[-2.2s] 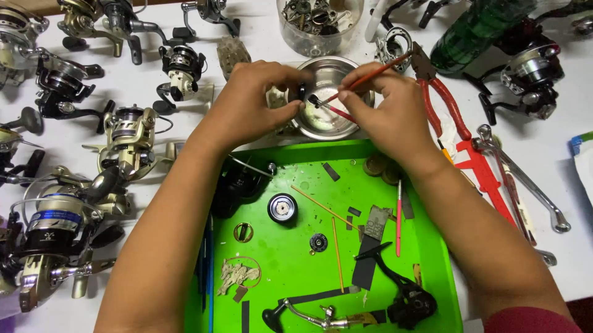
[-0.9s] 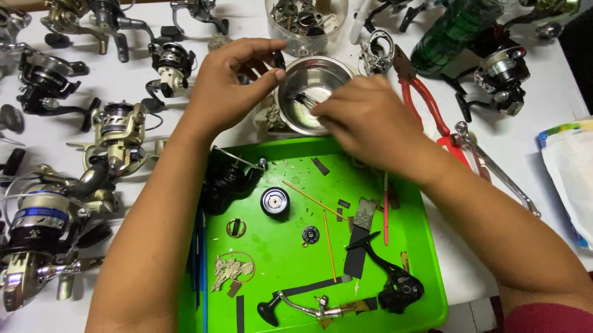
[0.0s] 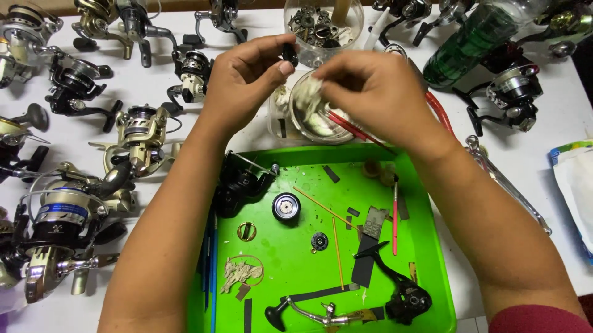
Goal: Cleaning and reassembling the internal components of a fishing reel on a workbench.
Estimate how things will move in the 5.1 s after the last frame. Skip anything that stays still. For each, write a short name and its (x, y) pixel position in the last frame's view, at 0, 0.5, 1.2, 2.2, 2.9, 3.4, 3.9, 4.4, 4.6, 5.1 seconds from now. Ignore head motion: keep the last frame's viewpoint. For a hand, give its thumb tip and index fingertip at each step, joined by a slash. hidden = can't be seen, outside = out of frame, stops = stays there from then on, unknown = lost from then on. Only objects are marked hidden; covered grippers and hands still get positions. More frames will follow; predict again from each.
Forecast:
round black reel cap: (288, 54) (309, 66) (341, 83) (336, 85) (339, 89) (331, 84) (332, 90) (338, 89) (330, 87) (337, 86)
crumpled beige wiping tissue: (310, 94) (326, 64) (367, 85) (335, 98) (337, 106) (331, 102) (331, 106) (336, 106) (331, 101) (336, 106)
left hand: (290, 66)/(294, 40) (318, 81)/(325, 45) (338, 97)/(334, 92) (328, 89)/(333, 86) (332, 96)/(339, 98) (323, 90)/(329, 93) (324, 91)/(331, 93) (331, 92)/(337, 95) (323, 89)/(330, 90) (333, 89)/(334, 80)
right hand: (321, 86)/(313, 78) (325, 75)/(328, 78) (345, 89)/(348, 86) (340, 96)/(345, 75) (350, 84)/(339, 83) (343, 96)/(338, 72) (348, 90)/(342, 78) (350, 93)/(346, 82) (346, 92)/(337, 81) (339, 93)/(343, 70)

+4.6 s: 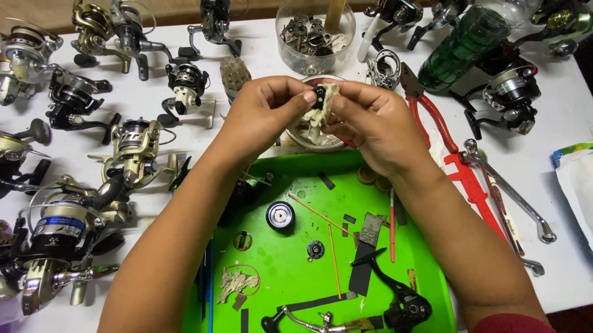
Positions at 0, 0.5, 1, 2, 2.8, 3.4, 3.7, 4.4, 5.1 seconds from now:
round black reel cap: (319, 96) (325, 95) (334, 89) hidden (332, 93) (335, 90) (338, 88) (329, 89) (335, 94)
crumpled beige wiping tissue: (321, 109) (325, 115) (319, 98) (325, 102) (325, 102) (324, 104) (326, 97) (324, 106) (332, 110)
left hand: (311, 98)/(318, 99) (320, 98)/(321, 89) (305, 95)/(308, 61) (323, 95)/(327, 99) (326, 92)/(326, 97) (324, 102)/(325, 99) (318, 87)/(327, 62) (316, 104)/(318, 93) (321, 110)/(332, 79)
right hand: (334, 101)/(326, 89) (326, 102)/(330, 78) (336, 99)/(338, 76) (334, 107)/(334, 82) (335, 101)/(333, 82) (342, 97)/(338, 76) (346, 91)/(342, 70) (338, 99)/(339, 83) (346, 93)/(342, 85)

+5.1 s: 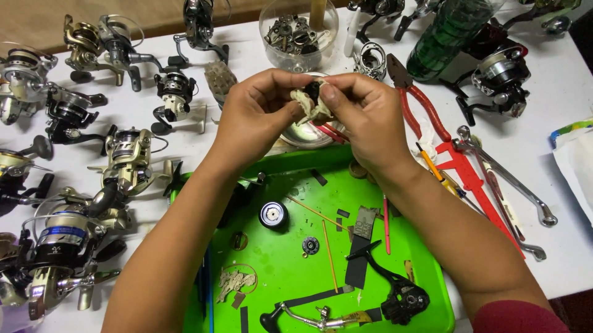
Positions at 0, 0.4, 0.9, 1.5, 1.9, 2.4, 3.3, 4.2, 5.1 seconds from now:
round black reel cap: (313, 91) (306, 95) (302, 81) (299, 81) (298, 83) (302, 83) (309, 100) (309, 97) (308, 92)
crumpled beige wiping tissue: (311, 107) (305, 108) (308, 70) (316, 78) (317, 79) (317, 85) (333, 95) (325, 96) (307, 76)
left hand: (301, 107)/(309, 77) (296, 110)/(304, 86) (298, 89)/(297, 64) (292, 92)/(294, 65) (299, 100)/(297, 64) (302, 99)/(298, 67) (317, 111)/(314, 81) (301, 103)/(310, 72) (302, 96)/(304, 86)
right hand: (322, 89)/(319, 81) (313, 93)/(310, 87) (315, 94)/(318, 73) (330, 80)/(324, 68) (333, 78)/(326, 68) (314, 95)/(312, 73) (319, 99)/(317, 93) (311, 106)/(315, 93) (317, 89)/(312, 72)

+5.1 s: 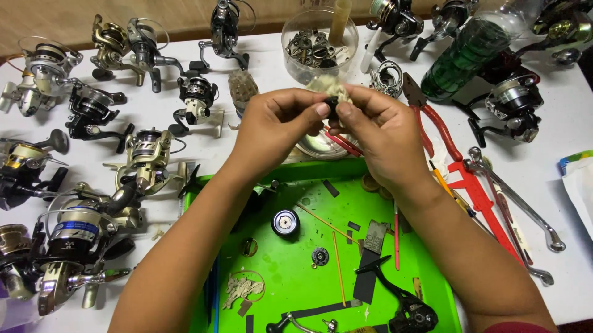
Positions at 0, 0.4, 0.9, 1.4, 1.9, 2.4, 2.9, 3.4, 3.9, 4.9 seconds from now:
round black reel cap: (332, 105) (336, 108) (329, 101) (334, 111) (329, 110) (331, 110) (332, 115) (323, 118) (337, 119) (328, 104)
crumpled beige wiping tissue: (332, 90) (335, 94) (339, 88) (336, 85) (334, 93) (334, 97) (330, 100) (345, 96) (332, 102) (338, 97)
left hand: (326, 109)/(327, 99) (331, 111)/(331, 103) (323, 109)/(322, 99) (333, 125)/(335, 103) (320, 116)/(314, 67) (327, 119)/(322, 76) (328, 124)/(323, 79) (318, 124)/(311, 78) (333, 126)/(327, 80) (326, 106)/(327, 88)
right hand: (341, 103)/(337, 87) (346, 103)/(341, 95) (357, 90)/(351, 73) (339, 108)/(343, 94) (343, 99)/(340, 83) (342, 110)/(339, 98) (341, 107)/(335, 114) (358, 92)/(352, 81) (342, 107)/(337, 113) (334, 112)/(337, 80)

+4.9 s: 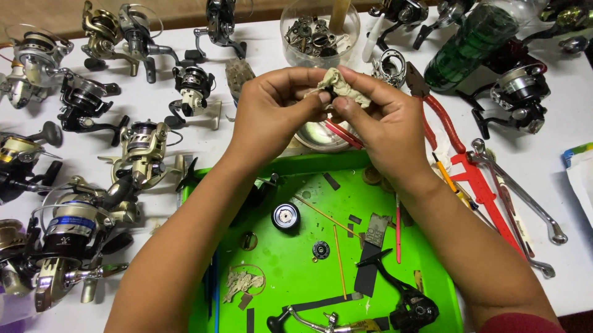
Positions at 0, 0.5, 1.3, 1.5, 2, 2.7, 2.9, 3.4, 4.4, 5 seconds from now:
round black reel cap: (330, 94) (326, 94) (338, 89) (350, 92) (376, 112) (409, 178) (397, 185) (336, 210) (288, 169) (245, 161)
crumpled beige wiping tissue: (341, 87) (331, 87) (328, 80) (338, 103) (313, 148) (257, 191) hidden hidden (376, 179) (474, 220)
left hand: (329, 96)/(329, 77) (318, 96)/(324, 73) (328, 76)/(338, 67) (334, 87)/(344, 77) (294, 128)/(293, 118) (247, 194)/(266, 194) (228, 220)/(251, 211) (293, 239)/(304, 221) (287, 192)/(293, 153) (228, 160)/(259, 156)
right hand: (337, 102)/(340, 68) (330, 110)/(334, 70) (338, 102)/(341, 74) (357, 103)/(351, 79) (385, 118)/(375, 95) (419, 181)/(405, 162) (405, 186)/(395, 169) (340, 213)/(332, 191) (365, 194)/(365, 158) (481, 227)/(485, 212)

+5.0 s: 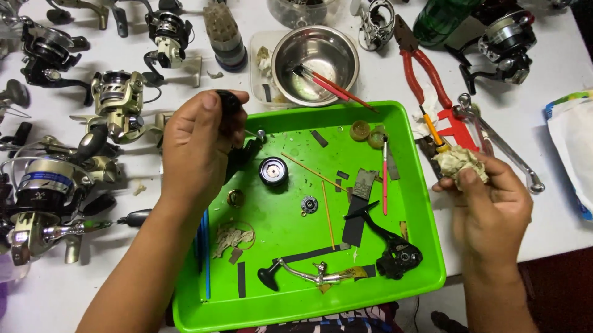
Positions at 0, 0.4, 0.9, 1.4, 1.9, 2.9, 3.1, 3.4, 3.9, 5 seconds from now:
round black reel cap: (228, 104) (241, 105) (247, 120) (255, 94) (204, 58) (212, 65) (228, 68) (279, 131) (280, 186) (220, 228)
crumpled beige wiping tissue: (459, 165) (430, 167) (476, 167) (445, 174) (406, 64) (255, 79) (254, 87) stops
left hand: (209, 99)/(243, 101) (238, 103)/(242, 90) (245, 124)/(251, 107) (257, 102)/(256, 94) (205, 65)/(200, 50) (219, 74)/(211, 52) (238, 79)/(225, 49) (285, 137)/(291, 94) (219, 138)/(221, 123) (184, 150)/(190, 128)
right hand: (465, 170)/(469, 157) (431, 176)/(438, 156) (476, 175)/(487, 156) (446, 178)/(453, 166) (403, 76)/(422, 57) (259, 49)/(281, 58) (300, 70)/(274, 38) (295, 148)/(288, 110) (287, 203)/(282, 171) (313, 204)/(310, 193)

